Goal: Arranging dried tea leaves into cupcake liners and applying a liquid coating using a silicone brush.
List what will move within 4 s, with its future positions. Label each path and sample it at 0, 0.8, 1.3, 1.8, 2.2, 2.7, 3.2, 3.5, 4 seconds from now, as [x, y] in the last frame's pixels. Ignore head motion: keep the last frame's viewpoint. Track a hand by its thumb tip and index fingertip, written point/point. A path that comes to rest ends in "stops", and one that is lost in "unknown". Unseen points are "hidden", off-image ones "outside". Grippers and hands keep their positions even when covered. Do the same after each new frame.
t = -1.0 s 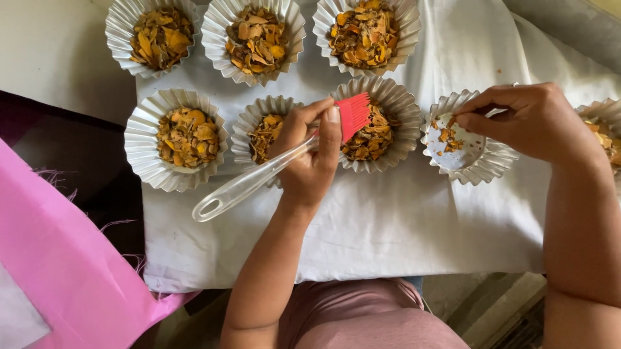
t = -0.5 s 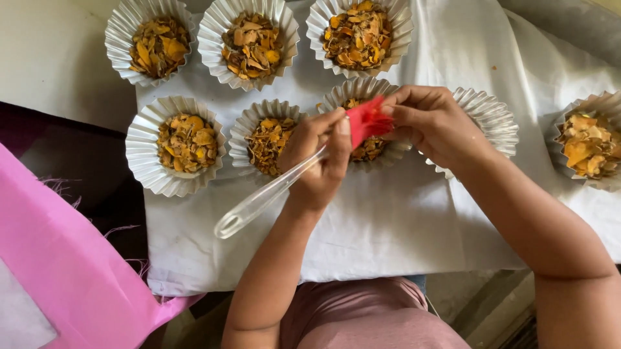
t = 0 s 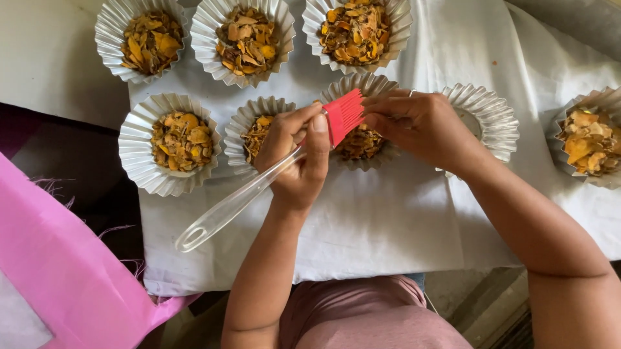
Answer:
red silicone brush with clear handle: [277, 169] [284, 171] [280, 171] [261, 169] [260, 173] [250, 187] [260, 156] [272, 148] [272, 147]
nearly empty fluted metal cup: [472, 129] [472, 129] [472, 129] [472, 129] [472, 129] [472, 129] [472, 129] [466, 127] [468, 167]
left hand: [319, 118]/[319, 107] [328, 124]/[326, 108] [326, 128]/[324, 112] [304, 123]/[303, 110] [295, 121]/[292, 105] [277, 128]/[270, 107] [278, 131]/[274, 96] [253, 146]/[281, 101] [254, 128]/[268, 95]
right hand: [366, 119]/[361, 111] [450, 142]/[434, 132] [450, 124]/[445, 113] [386, 117]/[379, 105] [393, 123]/[382, 110] [455, 83]/[458, 64] [472, 88]/[481, 54] [484, 91]/[478, 82] [489, 127]/[488, 122]

